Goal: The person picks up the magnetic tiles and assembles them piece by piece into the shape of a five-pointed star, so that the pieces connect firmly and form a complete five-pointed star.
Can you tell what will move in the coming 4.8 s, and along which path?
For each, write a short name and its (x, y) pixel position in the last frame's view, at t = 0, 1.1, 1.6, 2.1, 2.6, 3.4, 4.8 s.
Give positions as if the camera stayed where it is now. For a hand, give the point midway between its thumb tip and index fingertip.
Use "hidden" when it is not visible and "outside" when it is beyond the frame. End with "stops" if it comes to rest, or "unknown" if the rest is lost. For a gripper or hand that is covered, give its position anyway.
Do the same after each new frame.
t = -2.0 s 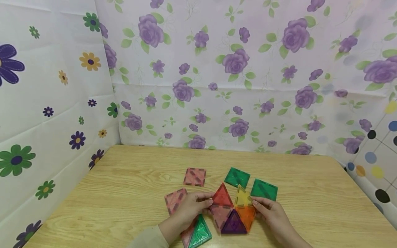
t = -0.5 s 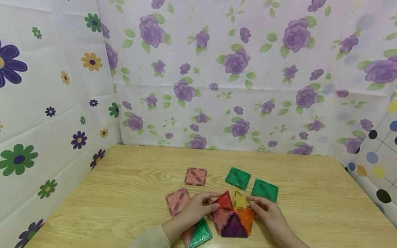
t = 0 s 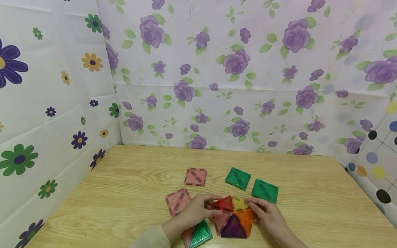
multicolored assembly of triangular magnetic tiles: (234, 216) (234, 213) (233, 212) (231, 212) (230, 209) (228, 206) (226, 205)
left hand: (220, 202) (221, 204) (220, 206) (223, 211) (221, 208) (219, 204) (224, 172)
right hand: (243, 198) (240, 202) (239, 201) (237, 205) (235, 204) (234, 200) (241, 171)

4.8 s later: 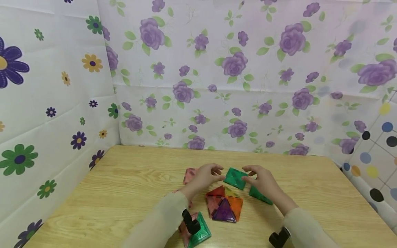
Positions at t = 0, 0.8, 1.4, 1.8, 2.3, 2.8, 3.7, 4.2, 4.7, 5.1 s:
pair of joined green triangular tiles: (236, 178) (236, 179) (235, 178) (235, 177) (234, 168) (230, 165) (231, 178) (235, 182) stops
left hand: (222, 172) (228, 177) (229, 176) (229, 176) (224, 159) (219, 157) (224, 169) (230, 172) stops
right hand: (239, 171) (241, 173) (239, 173) (241, 171) (241, 163) (237, 160) (236, 176) (239, 181) stops

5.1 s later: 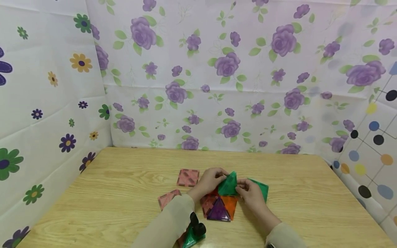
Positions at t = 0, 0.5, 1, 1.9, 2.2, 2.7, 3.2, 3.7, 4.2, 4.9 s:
left hand: (225, 175) (225, 176) (223, 172) (246, 172) (251, 179) (250, 185) (249, 188) (253, 187) (256, 186) (250, 175)
right hand: (232, 183) (233, 183) (234, 181) (250, 171) (257, 173) (261, 180) (260, 183) (261, 187) (265, 185) (266, 175)

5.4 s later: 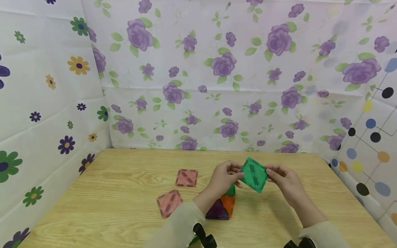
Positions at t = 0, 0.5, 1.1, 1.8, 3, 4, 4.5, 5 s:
pair of joined green triangular tiles: (254, 174) (251, 175) (243, 187) (242, 201) (237, 206) stops
left hand: (241, 170) (237, 171) (232, 181) (230, 203) (227, 211) (226, 212) stops
right hand: (260, 168) (257, 167) (244, 178) (241, 188) (237, 192) (236, 194) stops

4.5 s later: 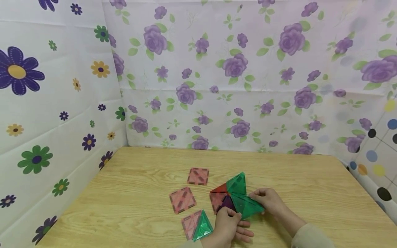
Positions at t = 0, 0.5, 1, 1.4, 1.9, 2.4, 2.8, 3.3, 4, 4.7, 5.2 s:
joined pink and green triangular tiles: (197, 226) (197, 226) (197, 226) (197, 226) (197, 226) (197, 226) (197, 226) (197, 226) (191, 220) (194, 221) (199, 215)
left hand: (237, 212) (236, 213) (236, 214) (235, 212) (225, 208) (208, 207) (198, 215) (193, 220) (191, 226) (193, 226) (197, 217)
right hand: (246, 194) (245, 195) (244, 193) (247, 189) (247, 181) (238, 187) (224, 200) (212, 215) (207, 225) (208, 223) (213, 212)

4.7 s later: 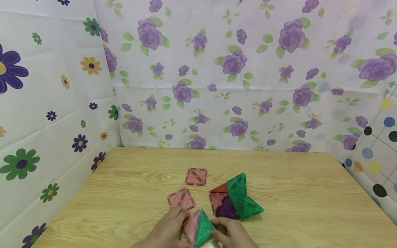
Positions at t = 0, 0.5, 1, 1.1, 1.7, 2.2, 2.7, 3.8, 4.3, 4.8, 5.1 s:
joined pink and green triangular tiles: (198, 229) (203, 221) (207, 213) (209, 213) (220, 215) (225, 215) stops
left hand: (192, 229) (197, 220) (196, 202) (197, 202) (207, 205) (211, 205) (212, 208) (218, 215) (217, 213) (212, 200) (207, 191)
right hand: (208, 225) (213, 213) (219, 207) (220, 206) (232, 213) (236, 215) (236, 214) (239, 221) (239, 218) (236, 201) (231, 194)

